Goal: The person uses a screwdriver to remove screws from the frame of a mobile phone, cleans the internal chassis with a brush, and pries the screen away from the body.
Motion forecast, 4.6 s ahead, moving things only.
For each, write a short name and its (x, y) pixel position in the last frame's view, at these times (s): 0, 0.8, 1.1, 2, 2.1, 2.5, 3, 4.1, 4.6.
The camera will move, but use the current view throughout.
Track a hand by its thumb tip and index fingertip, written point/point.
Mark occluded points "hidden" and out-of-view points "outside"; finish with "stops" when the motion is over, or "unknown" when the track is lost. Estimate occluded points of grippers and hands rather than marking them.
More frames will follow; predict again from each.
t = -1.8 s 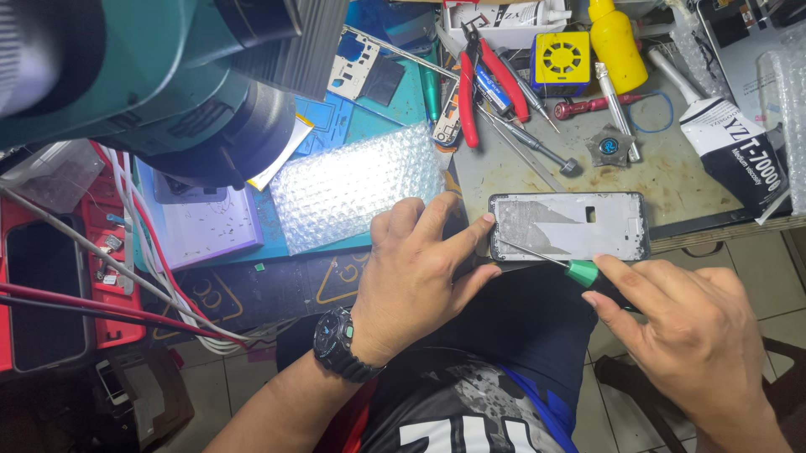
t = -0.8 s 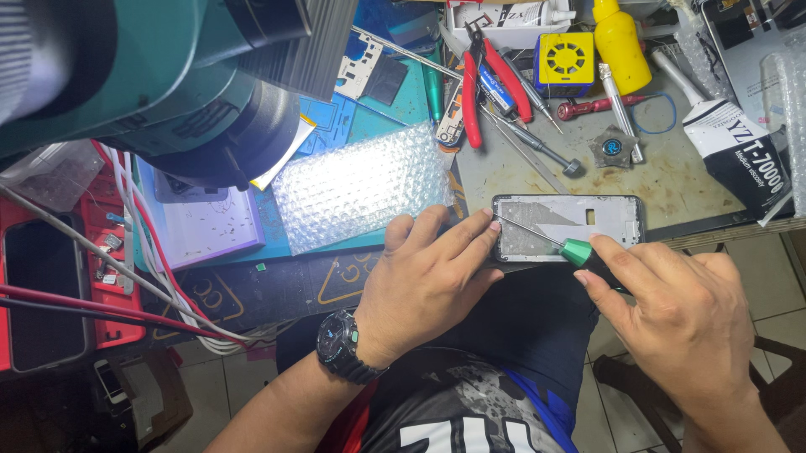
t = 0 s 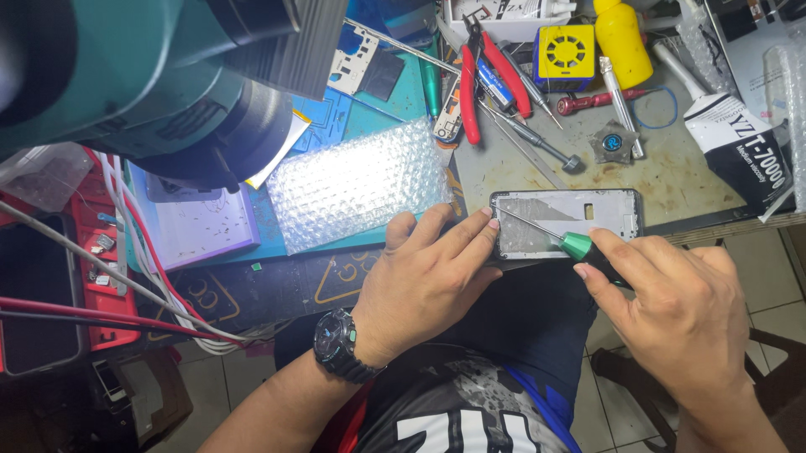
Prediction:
green and black electric screwdriver: (598, 258) (595, 260) (595, 263) (609, 247) (612, 249) (632, 251) (620, 213) (675, 238) (706, 236)
left hand: (491, 280)/(491, 227) (491, 280)/(490, 225) (491, 280)/(491, 227) (494, 276)/(497, 224) (495, 276)/(496, 229) (501, 269)/(493, 238) (498, 267)/(495, 236) (519, 189)/(523, 180) (568, 186)/(559, 170)
right hand: (581, 275)/(595, 237) (583, 280)/(595, 240) (580, 280)/(592, 240) (587, 264)/(608, 228) (593, 265)/(614, 230) (610, 265)/(632, 228) (600, 235)/(609, 195) (650, 254)/(669, 216) (678, 235)/(699, 210)

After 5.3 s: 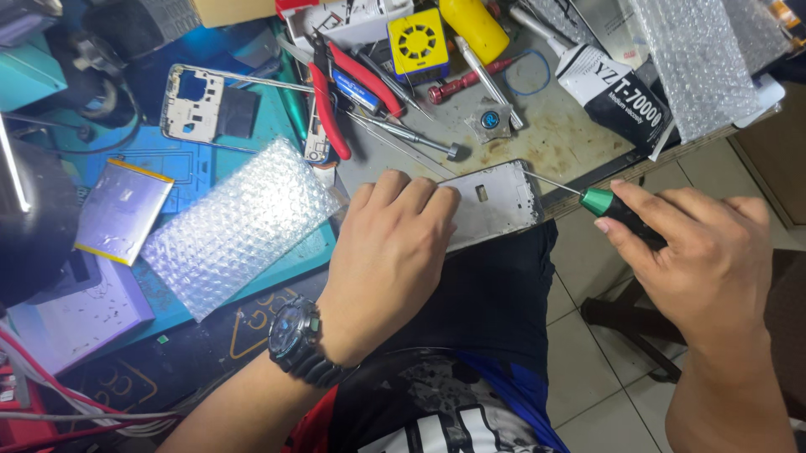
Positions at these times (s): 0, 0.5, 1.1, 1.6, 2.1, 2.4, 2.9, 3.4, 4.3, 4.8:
grey phone chassis frame: (461, 210) (491, 206) (485, 218) (460, 217) (468, 243) stops
green and black electric screwdriver: (625, 218) (619, 213) (637, 241) (640, 242) (624, 230) (615, 238) (583, 236) (588, 231) stops
left hand: (448, 228)/(448, 207) (503, 224)/(491, 183) (509, 149)/(502, 138) (436, 284)/(413, 186) (465, 308)/(417, 228) (473, 313)/(415, 251) (481, 318)/(422, 277) (481, 316)/(420, 273) (474, 314)/(417, 268) (472, 314)/(416, 267)
right hand: (605, 226)/(626, 194) (598, 222)/(616, 193) (615, 243)/(634, 217) (616, 245)/(640, 213) (602, 236)/(627, 206) (591, 245)/(615, 210) (559, 242)/(583, 209) (564, 238)/(589, 205) stops

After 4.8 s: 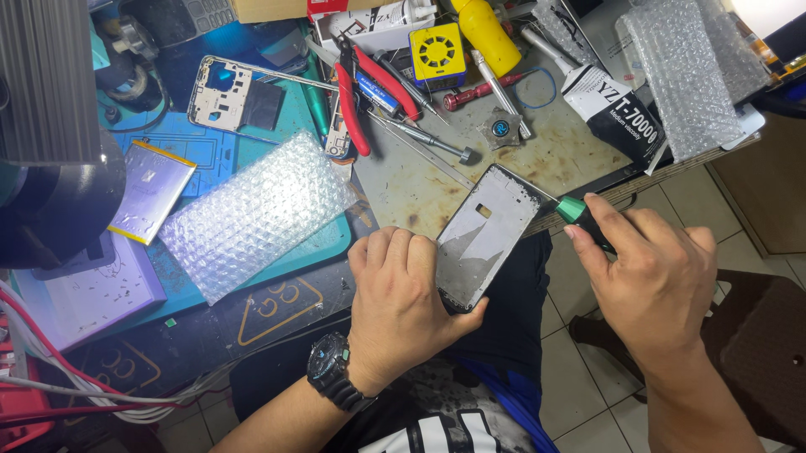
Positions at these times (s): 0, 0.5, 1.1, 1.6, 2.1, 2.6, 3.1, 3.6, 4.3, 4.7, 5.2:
grey phone chassis frame: (485, 238) (486, 239) (484, 239) (485, 244) (480, 243) (479, 246) (480, 245) (482, 246) (442, 203) (443, 197) (446, 197)
green and black electric screwdriver: (593, 228) (594, 230) (596, 232) (557, 173) (520, 157) (601, 156) (646, 246) (632, 298) (638, 243) (624, 222) (594, 241)
left hand: (482, 305)/(430, 257) (484, 307)/(430, 257) (483, 309)/(429, 257) (480, 311)/(432, 264) (479, 306)/(426, 263) (478, 309)/(425, 261) (477, 307)/(427, 260) (477, 308)/(432, 263) (403, 254)/(403, 173) (399, 242)/(404, 164) (401, 239)/(402, 169)
right hand: (571, 234)/(594, 202) (571, 236)/(595, 205) (573, 237)/(598, 206) (519, 177)/(536, 151) (503, 167)/(523, 165) (568, 164)/(591, 176) (629, 244)/(638, 211) (623, 281)/(601, 255) (609, 267)/(625, 217) (607, 248)/(603, 198) (574, 268)/(578, 219)

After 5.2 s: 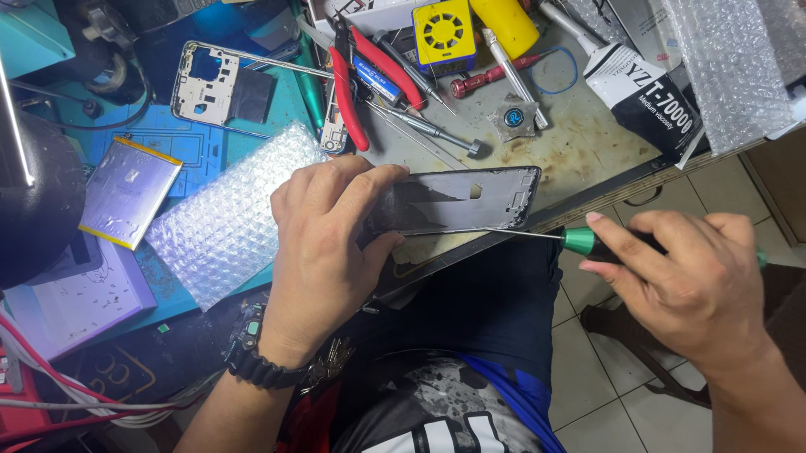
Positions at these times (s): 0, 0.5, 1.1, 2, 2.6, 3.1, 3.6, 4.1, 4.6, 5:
grey phone chassis frame: (451, 201) (452, 203) (453, 204) (454, 205) (454, 206) (451, 209) (444, 203) (433, 206) (423, 208) (425, 206)
green and black electric screwdriver: (613, 247) (615, 251) (620, 250) (623, 246) (623, 245) (611, 244) (600, 277) (517, 270) (500, 269) (546, 282)
left hand: (401, 245)/(401, 171) (399, 246)/(401, 174) (397, 246)/(399, 178) (399, 247)/(401, 179) (398, 249)/(400, 181) (396, 249)/(398, 184) (393, 247)/(391, 170) (390, 255)/(379, 170) (380, 254)/(370, 176) (375, 250)/(372, 176)
right hand: (589, 275)/(596, 223) (588, 274)/(600, 229) (591, 272)/(605, 225) (597, 270)/(610, 224) (600, 272)/(608, 224) (587, 273)/(593, 223) (556, 305)/(580, 237) (478, 246)/(488, 233) (480, 248)/(480, 236) (512, 243)/(532, 254)

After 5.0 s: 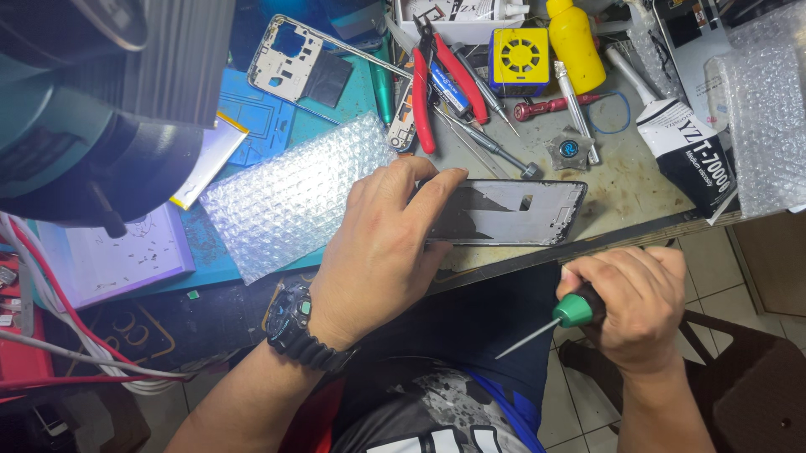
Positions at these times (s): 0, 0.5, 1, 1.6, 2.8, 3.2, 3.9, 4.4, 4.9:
grey phone chassis frame: (502, 211) (507, 213) (502, 211) (504, 209) (493, 213) (497, 237) stops
green and black electric screwdriver: (589, 302) (574, 287) (562, 273) (637, 300) (638, 269) (636, 272) (632, 271) (635, 265) (637, 267)
left hand: (438, 247)/(460, 174) (446, 251)/(466, 174) (443, 249)/(463, 174) (444, 249)/(463, 168) (460, 255)/(459, 171) (463, 280)/(468, 201) stops
right hand: (561, 261)/(578, 273) (537, 257)/(550, 248) (535, 251)/(548, 252) (599, 267)/(618, 283) (611, 274)/(633, 244) (615, 278)/(631, 246) (610, 276)/(626, 243) (616, 275)/(632, 241) (614, 272)/(632, 240)

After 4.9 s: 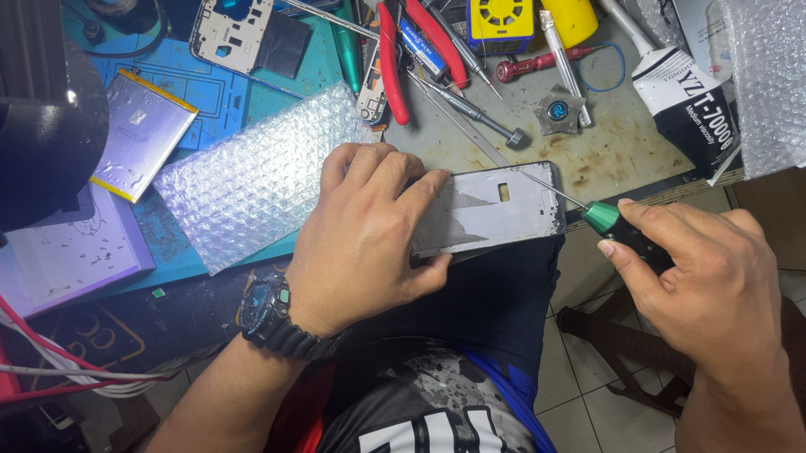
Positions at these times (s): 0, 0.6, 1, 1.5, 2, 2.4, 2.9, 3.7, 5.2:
grey phone chassis frame: (476, 210) (477, 208) (478, 208) (477, 213) (491, 212) (517, 205) (527, 212) (503, 217) (482, 226)
green and black electric screwdriver: (630, 238) (624, 236) (638, 227) (637, 222) (670, 192) (690, 163) (643, 76) (621, 74) (621, 74)
clear bubble wrap pouch: (259, 180) (259, 180) (259, 180) (259, 180) (301, 175) (363, 140) (361, 159) stops
left hand: (442, 258)/(441, 174) (444, 259)/(442, 172) (444, 262)/(439, 173) (440, 262)/(439, 179) (478, 212)/(478, 179) (534, 162)/(531, 157) (529, 172)/(531, 160) (457, 274)/(456, 205) (419, 277)/(420, 266)
right hand: (606, 244)/(625, 208) (604, 246)/(622, 211) (620, 239)/(636, 205) (612, 233)/(631, 197) (639, 190)/(677, 164) (659, 151)/(711, 130) (622, 89)/(662, 55) (547, 141)/(558, 130) (597, 189)/(567, 166)

